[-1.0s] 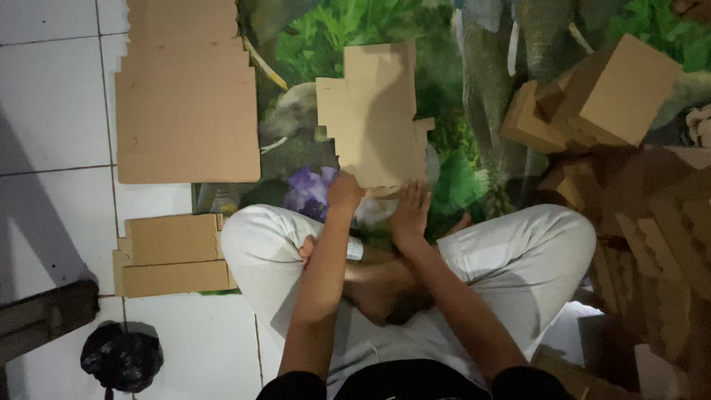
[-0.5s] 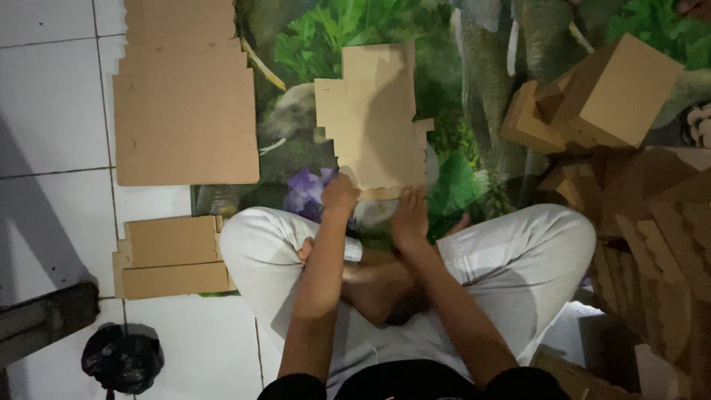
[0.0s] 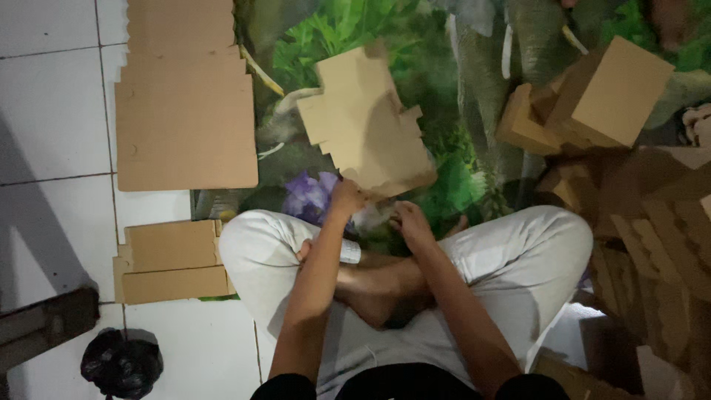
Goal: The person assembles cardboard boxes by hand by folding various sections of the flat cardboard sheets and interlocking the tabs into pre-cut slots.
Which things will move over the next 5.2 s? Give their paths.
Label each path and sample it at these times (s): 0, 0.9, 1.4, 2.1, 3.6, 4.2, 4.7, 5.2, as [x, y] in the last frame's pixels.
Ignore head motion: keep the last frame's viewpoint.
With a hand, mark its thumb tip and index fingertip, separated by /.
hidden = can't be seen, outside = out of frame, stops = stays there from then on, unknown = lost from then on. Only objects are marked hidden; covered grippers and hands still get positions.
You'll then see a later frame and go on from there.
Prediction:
die-cut brown cardboard box blank: [367, 124] [357, 167] [352, 163] [352, 165] [367, 143] [374, 152] [375, 149] [376, 143]
left hand: [365, 192]/[360, 192] [370, 135]/[369, 127] [368, 154]/[355, 129] [376, 211]/[353, 176] [368, 182]/[351, 190] [367, 221]/[366, 181] [367, 207]/[370, 171] [374, 182]/[364, 173]
right hand: [397, 200]/[400, 199] [409, 167]/[411, 145] [376, 167]/[389, 148] [372, 187]/[395, 166] [407, 171]/[428, 158] [395, 198]/[411, 177] [398, 187]/[406, 166] [402, 172]/[404, 165]

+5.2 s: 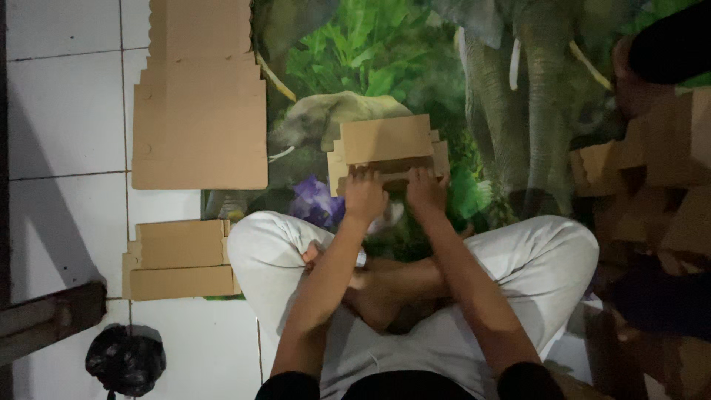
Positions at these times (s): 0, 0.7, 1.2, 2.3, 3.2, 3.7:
die-cut brown cardboard box blank: [388, 153] [388, 150] [389, 130] [398, 143] [401, 135] [394, 140]
left hand: [385, 191]/[375, 182] [381, 171]/[373, 167] [384, 166]/[382, 140] [365, 202]/[336, 177] [345, 174]/[339, 176] [369, 196]/[364, 187]
right hand: [412, 182]/[414, 177] [386, 188]/[393, 168] [394, 179]/[405, 158] [415, 208]/[441, 185] [423, 191]/[431, 178] [419, 198]/[426, 179]

